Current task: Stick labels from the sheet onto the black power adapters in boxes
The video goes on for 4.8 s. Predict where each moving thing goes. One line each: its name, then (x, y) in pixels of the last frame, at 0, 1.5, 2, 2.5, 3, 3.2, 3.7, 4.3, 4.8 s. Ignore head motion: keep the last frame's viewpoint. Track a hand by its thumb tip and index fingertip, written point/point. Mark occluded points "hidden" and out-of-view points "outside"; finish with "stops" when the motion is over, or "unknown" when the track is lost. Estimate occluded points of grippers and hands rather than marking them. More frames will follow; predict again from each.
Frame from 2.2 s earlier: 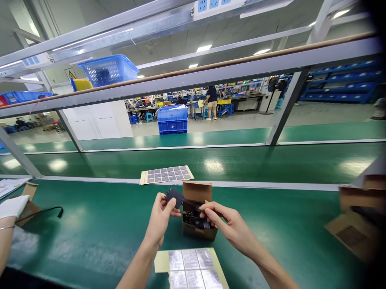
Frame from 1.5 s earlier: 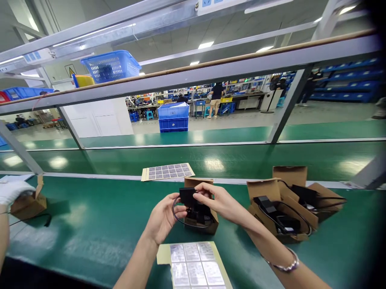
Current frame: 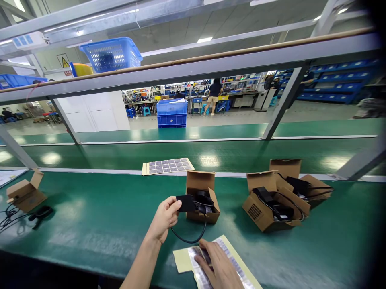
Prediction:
black power adapter with cable: (186, 203) (188, 206) (188, 206) (188, 209) (184, 203) (184, 200) (194, 204) (204, 211) (205, 213)
yellow sheet of silver labels: (214, 266) (223, 271) (225, 272) (223, 274) (227, 275) (210, 275) (219, 253) stops
silver label: hidden hidden hidden hidden hidden (209, 246) (227, 218) (216, 217) (211, 217)
left hand: (183, 200)/(180, 206) (186, 203)/(181, 207) (185, 204)/(181, 208) (185, 206)/(183, 209) (182, 201)/(178, 205) (182, 198)/(178, 202) (190, 201)/(191, 203) (199, 209)/(206, 209) (201, 211)/(209, 211)
right hand: (198, 254)/(197, 243) (205, 246)/(201, 242) (205, 246)/(204, 250) (208, 253)/(203, 255) (212, 253)/(206, 248) (219, 244)/(215, 246) (231, 211)/(227, 200) (217, 205)/(221, 211) (213, 208)/(217, 216)

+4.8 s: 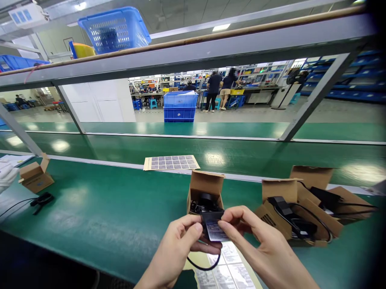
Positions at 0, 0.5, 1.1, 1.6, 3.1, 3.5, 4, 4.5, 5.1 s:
black power adapter with cable: (211, 224) (213, 224) (213, 226) (215, 225) (216, 226) (215, 225) (216, 226) (217, 227) (222, 228)
left hand: (206, 222)/(215, 220) (207, 222)/(215, 220) (206, 223)/(214, 222) (210, 224)/(216, 222) (210, 223)/(215, 226) (209, 223)/(215, 224) (210, 224)/(215, 224) (210, 224)/(215, 225) (211, 229)/(215, 227)
right hand: (221, 220)/(224, 228) (221, 220)/(224, 229) (221, 221)/(224, 230) (223, 220)/(224, 229) (227, 226)/(230, 229) (227, 225)/(228, 228) (226, 224)/(228, 228) (224, 224)/(228, 229) (226, 214)/(215, 211)

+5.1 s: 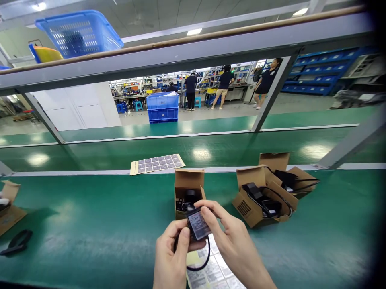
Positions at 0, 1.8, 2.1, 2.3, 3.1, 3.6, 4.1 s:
black power adapter with cable: (198, 224) (102, 191) (99, 192) stops
small brown cardboard box: (190, 199) (107, 190) (103, 191) (99, 191) stops
silver label: (199, 225) (102, 191) (99, 191) stops
small brown cardboard box: (262, 201) (263, 198) (221, 197) (196, 200) (196, 204) (181, 205) (181, 205)
black power adapter with cable: (253, 192) (253, 192) (211, 191) (187, 191) (208, 166) (194, 168) (200, 168)
left hand: (191, 226)/(196, 223) (104, 186)/(104, 190) unknown
right hand: (204, 209)/(196, 207) (254, 207)/(258, 206) (207, 204)/(209, 206) (192, 198)/(191, 194) (204, 165)/(215, 166) (198, 163)/(198, 168) (203, 161)/(199, 169)

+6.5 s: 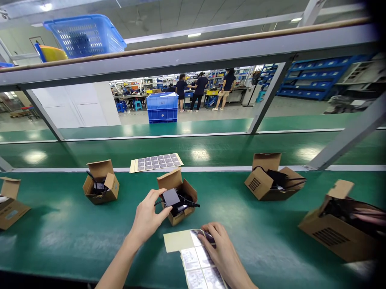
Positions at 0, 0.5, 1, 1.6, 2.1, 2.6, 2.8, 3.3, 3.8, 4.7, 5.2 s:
yellow sheet of silver labels: (199, 258) (202, 259) (216, 256) (202, 245) stops
black power adapter with cable: (171, 197) (171, 198) (171, 197) (173, 198) (176, 201) (177, 202) (177, 202) (178, 203) (178, 203) (183, 204) (191, 184)
silver label: hidden hidden hidden (199, 231) (178, 197) (177, 198) (177, 198) (178, 199) (178, 198) (183, 201) (191, 182)
left hand: (169, 205)/(168, 191) (169, 205)/(168, 191) (170, 205)/(168, 191) (171, 207)/(170, 191) (176, 213)/(173, 192) (177, 214)/(174, 192) (178, 214)/(174, 192) (178, 215)/(175, 193) (178, 214)/(175, 193) (180, 214)/(177, 195) (176, 197)/(167, 179)
right hand: (201, 232)/(201, 233) (202, 232)/(202, 230) (204, 235)/(203, 241) (204, 223)/(206, 228) (180, 189)/(184, 198) (179, 190)/(184, 200) (179, 190)/(183, 200) (180, 190)/(184, 199) (180, 190)/(184, 199) (183, 188)/(176, 194) (191, 177)/(187, 180)

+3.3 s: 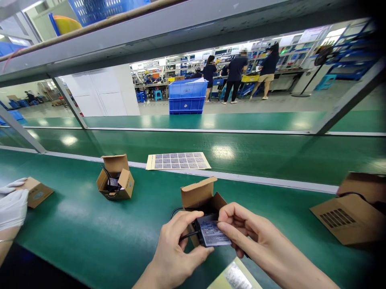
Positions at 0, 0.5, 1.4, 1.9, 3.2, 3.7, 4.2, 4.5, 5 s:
small brown cardboard box: (204, 208) (204, 208) (204, 208) (203, 216) (170, 209) (118, 185) (113, 179) stops
black power adapter with cable: (209, 230) (209, 231) (214, 232) (232, 208) (169, 204) (112, 176) stops
silver label: (215, 234) (214, 233) (216, 232) (235, 210) (169, 204) (111, 176) stops
small brown cardboard box: (351, 214) (351, 214) (351, 214) (351, 214) (351, 214) (351, 214) (351, 214) (369, 210) (230, 202)
black power adapter with cable: outside outside outside outside outside outside outside outside (239, 201)
left hand: (209, 250)/(206, 216) (210, 250)/(207, 216) (211, 247)/(209, 219) (209, 227)/(197, 197) (153, 235)/(146, 230) (101, 193)/(106, 194) unknown
right hand: (217, 218)/(221, 231) (219, 219)/(222, 232) (221, 214)/(207, 217) (241, 205)/(229, 202) (173, 206)/(173, 204) (153, 192)/(152, 188) unknown

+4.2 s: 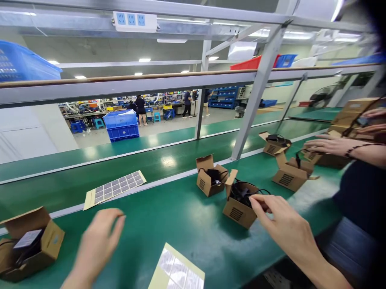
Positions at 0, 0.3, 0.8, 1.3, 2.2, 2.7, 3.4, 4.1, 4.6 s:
small brown cardboard box: (212, 178) (214, 177) (159, 205) (117, 237) (116, 233) stops
black power adapter with cable: (213, 174) (217, 175) (160, 201) (115, 233) (88, 214) (119, 185) (130, 196) (135, 189) (131, 193)
brown cardboard box with black adapter: (242, 205) (245, 202) (222, 206) (193, 211) stops
right hand: (252, 203)/(251, 202) (243, 208)/(244, 204) (210, 207)/(212, 210) (119, 223)/(125, 220) (87, 206)/(95, 208) (114, 189)/(126, 198) (129, 199)/(134, 208) (136, 189)/(134, 195) (128, 194)/(129, 198)

